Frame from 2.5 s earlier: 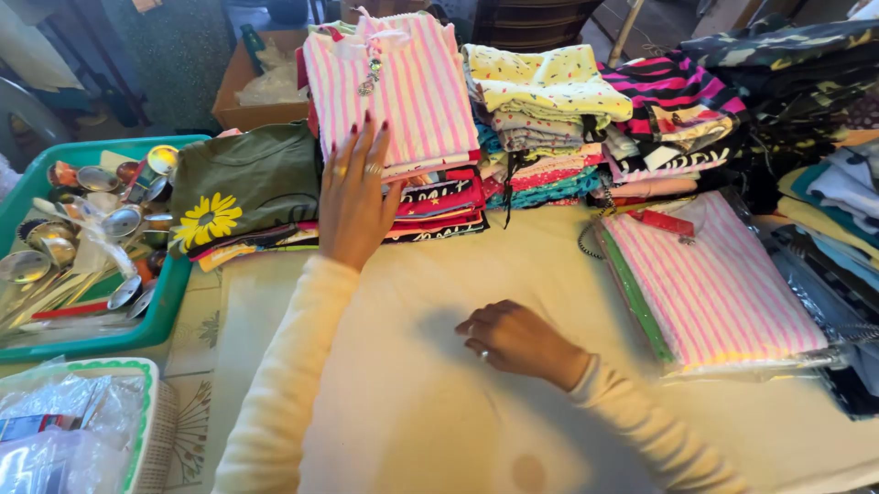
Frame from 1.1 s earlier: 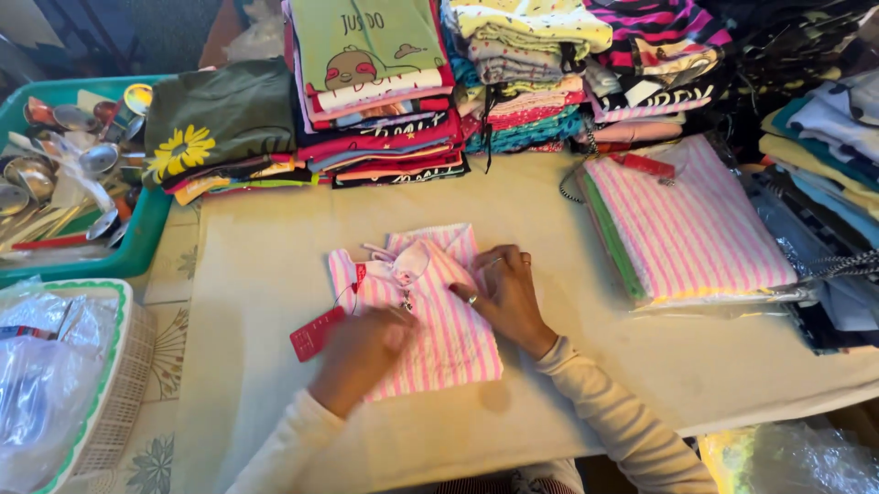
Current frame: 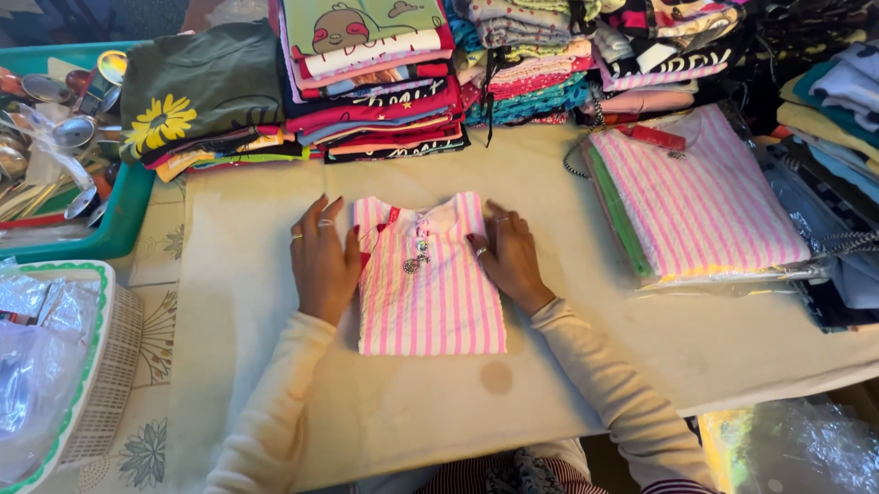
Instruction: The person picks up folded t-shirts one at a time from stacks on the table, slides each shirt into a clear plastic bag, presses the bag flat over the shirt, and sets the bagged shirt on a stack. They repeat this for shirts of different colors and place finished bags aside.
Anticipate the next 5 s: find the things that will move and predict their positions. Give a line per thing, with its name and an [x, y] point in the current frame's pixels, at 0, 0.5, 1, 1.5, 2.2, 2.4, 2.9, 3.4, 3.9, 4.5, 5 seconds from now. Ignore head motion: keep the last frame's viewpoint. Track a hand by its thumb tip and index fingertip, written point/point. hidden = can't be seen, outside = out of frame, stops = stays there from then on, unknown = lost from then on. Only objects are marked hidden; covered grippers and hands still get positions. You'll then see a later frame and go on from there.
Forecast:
plain clear plastic bag: hidden hidden outside outside [577, 319] [460, 259] [393, 276] [414, 328] [409, 307] [401, 323] [365, 259]
left hand: [353, 229]/[335, 203] [469, 344]/[452, 270] [460, 343]/[456, 272] [462, 343]/[460, 274] [461, 358]/[401, 239] [372, 265]/[371, 256] [280, 226]/[287, 239] [283, 251]/[310, 268] [288, 249]/[300, 245] [274, 219]/[299, 242] [274, 253]/[252, 235]
right hand: [475, 237]/[489, 209] [467, 268]/[473, 232] [854, 491]/outside outside [705, 267]/[722, 251] [539, 205]/[537, 194] [521, 220]/[512, 220] [514, 249]/[505, 247] [517, 233]/[513, 234] [513, 228]/[510, 228] [503, 228]/[496, 223]

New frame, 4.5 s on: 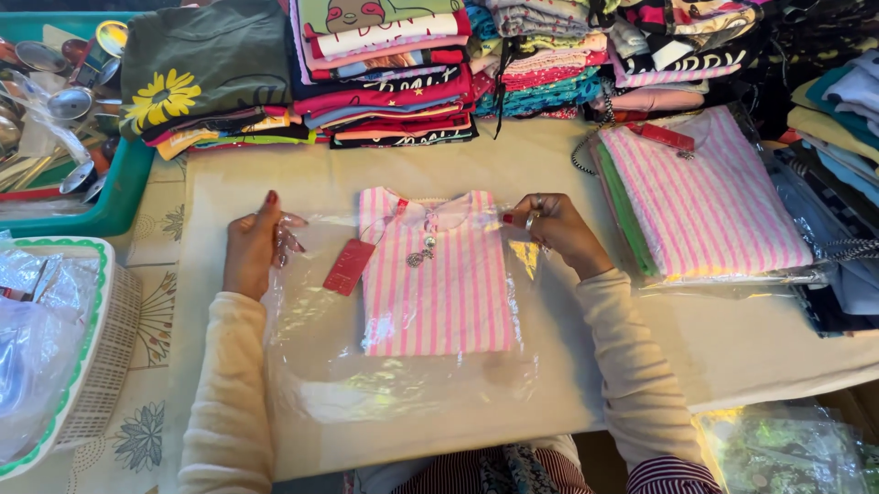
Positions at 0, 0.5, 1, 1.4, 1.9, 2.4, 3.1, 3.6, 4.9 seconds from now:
pink and white striped shirt with red tag: [434, 274] [434, 274] [434, 274] [432, 278] [517, 248] [513, 241] [455, 249] [456, 277] [482, 168]
plain clear plastic bag: [401, 316] [366, 248] [322, 262] [279, 261] [292, 266] [302, 274] [304, 279] [323, 210] [452, 159]
left hand: [272, 203]/[297, 228] [271, 239]/[248, 219] [419, 281]/[404, 237] [346, 239]/[345, 211] [358, 241]/[364, 217] [361, 240]/[369, 216] [368, 238]/[388, 218] [424, 250]/[439, 212] [559, 304]/[560, 227]
right hand: [520, 221]/[517, 221] [509, 221]/[502, 216] [484, 229]/[478, 224] [470, 261]/[494, 273] [548, 222]/[568, 188] [512, 252]/[506, 233] [479, 254]/[473, 238] [441, 258]/[429, 237] [462, 251]/[443, 202]

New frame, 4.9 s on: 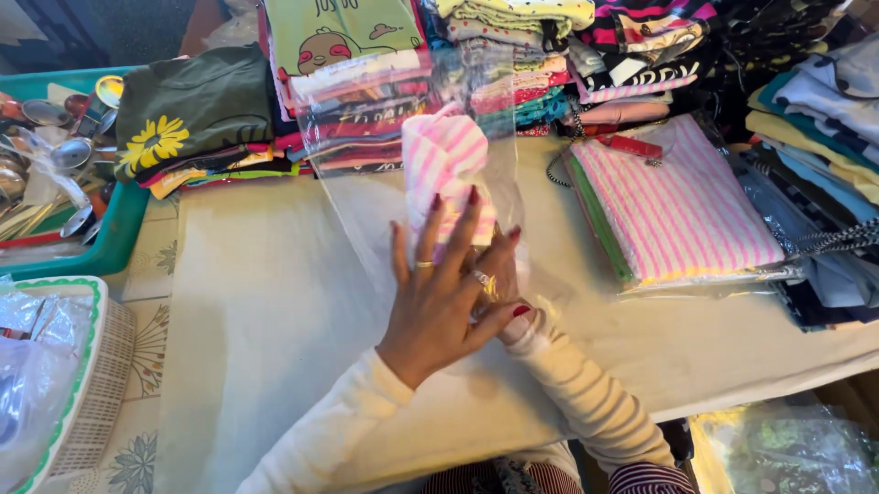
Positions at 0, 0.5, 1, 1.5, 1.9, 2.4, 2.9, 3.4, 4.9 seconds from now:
pink and white striped shirt with red tag: [446, 185] [422, 277] [422, 274] [430, 264] [432, 262] [422, 259] [425, 256] [427, 248] [421, 240]
plain clear plastic bag: [419, 178] [434, 277] [432, 277] [444, 277] [446, 277] [436, 275] [441, 271] [442, 270] [429, 256]
left hand: [527, 308]/[521, 235] [350, 217]/[316, 192] [332, 246]/[335, 239] [371, 259]/[358, 241] [376, 258]/[360, 245] [381, 267]/[360, 244] [382, 260]/[350, 242] [373, 259]/[342, 238] [449, 349]/[448, 305]
right hand: [440, 265]/[420, 220] [442, 260]/[438, 218] [464, 255]/[457, 224] [421, 267]/[401, 221] [386, 250]/[374, 217] [432, 244]/[445, 202] [423, 231]/[440, 198] [417, 256]/[441, 200] [601, 288]/[600, 294]

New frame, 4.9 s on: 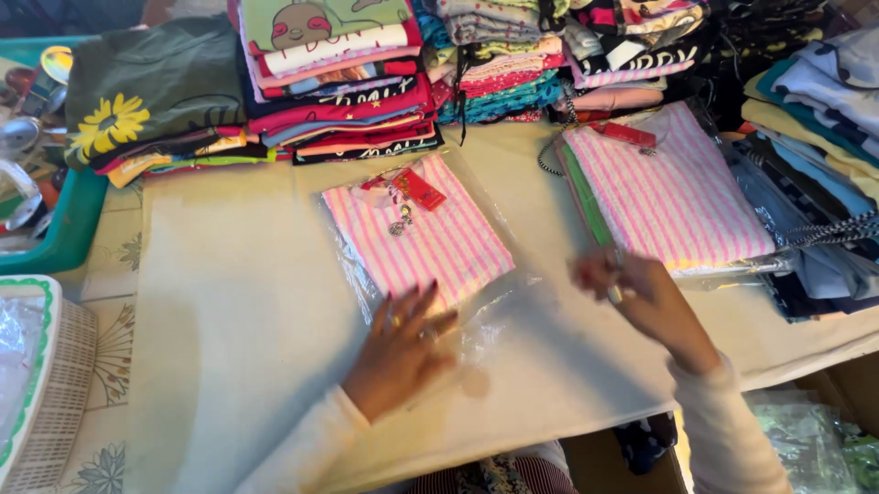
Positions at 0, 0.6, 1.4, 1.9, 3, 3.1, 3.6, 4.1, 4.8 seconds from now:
pink and white striped shirt with red tag: [419, 236] [428, 242] [466, 281] [710, 133] [691, 187] [688, 180] [695, 176] stops
plain clear plastic bag: [429, 254] [439, 264] [453, 284] [686, 132] [688, 191] [684, 183] [696, 179] stops
clear plastic bag with round stickers: hidden hidden hidden hidden hidden hidden outside outside [517, 331]
left hand: [450, 350]/[449, 305] [400, 349]/[389, 297] [424, 288]/[429, 283] [661, 238]/[683, 223] [641, 250]/[646, 248] [639, 249]/[649, 242] [522, 269]/[543, 253] [415, 263]/[426, 242] [465, 331]/[462, 233]
right hand: [608, 285]/[605, 291] [554, 300]/[536, 243] [534, 293]/[531, 237] [777, 157]/[775, 130] [779, 251]/[777, 237] [775, 255]/[771, 237] [765, 476]/[857, 489] outside [529, 252]/[523, 237]

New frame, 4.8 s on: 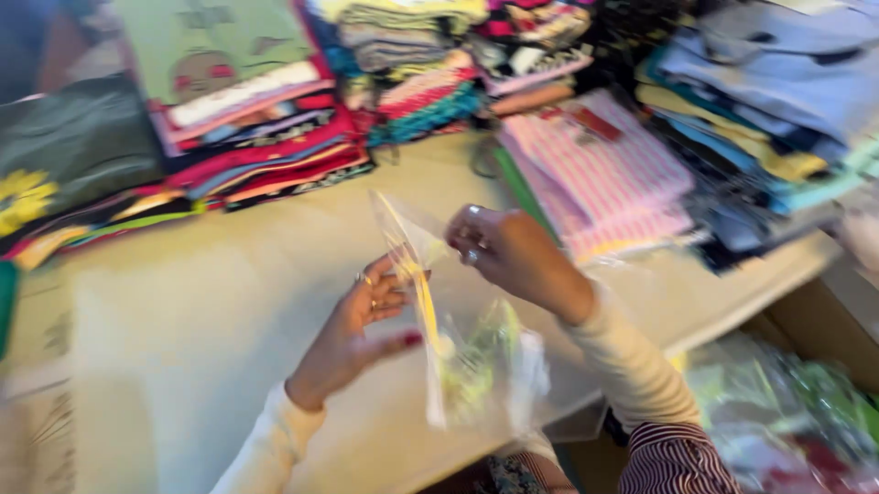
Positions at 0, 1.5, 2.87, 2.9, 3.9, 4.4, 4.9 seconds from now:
clear plastic bag with round stickers: [467, 329] [336, 294] [304, 294] [299, 295] [291, 304] [315, 305] [236, 388]
green sloth print t-shirt: [213, 41] [213, 41] [213, 41] [213, 41] [213, 41] [248, 18] [291, 150]
left hand: [415, 341]/[395, 246] [375, 300]/[330, 247] [372, 288]/[365, 287] [370, 286]/[362, 285] [386, 312]/[364, 262] [414, 331]/[447, 309] [238, 251]/[309, 229]
right hand: [464, 250]/[456, 237] [453, 248]/[449, 246] [416, 262]/[405, 250] [416, 263]/[403, 248] [401, 339]/[381, 311] [281, 54]/[261, 44] [371, 209]/[349, 202]

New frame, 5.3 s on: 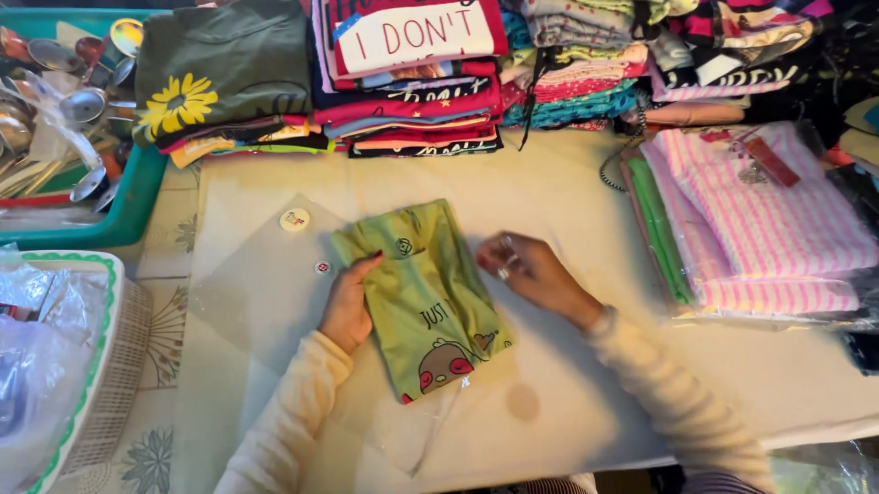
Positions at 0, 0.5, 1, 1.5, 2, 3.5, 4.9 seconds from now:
clear plastic bag with round stickers: [330, 329] [330, 329] [330, 329] [330, 329] [330, 329] [357, 291] [375, 270]
green sloth print t-shirt: [420, 299] [398, 296] [396, 306] [398, 313] [407, 318] [546, 228] [493, 348]
left hand: [377, 256]/[391, 249] [333, 252]/[339, 244] [312, 244]/[317, 250] [331, 268]/[307, 266] [364, 324]/[298, 277] [433, 346]/[427, 298] [439, 282]/[464, 259]
right hand: [505, 276]/[482, 260] [444, 229]/[455, 227] [460, 262]/[462, 264] [466, 277]/[475, 290] [446, 278]/[456, 270] [551, 215]/[538, 204] [485, 336]/[451, 316]

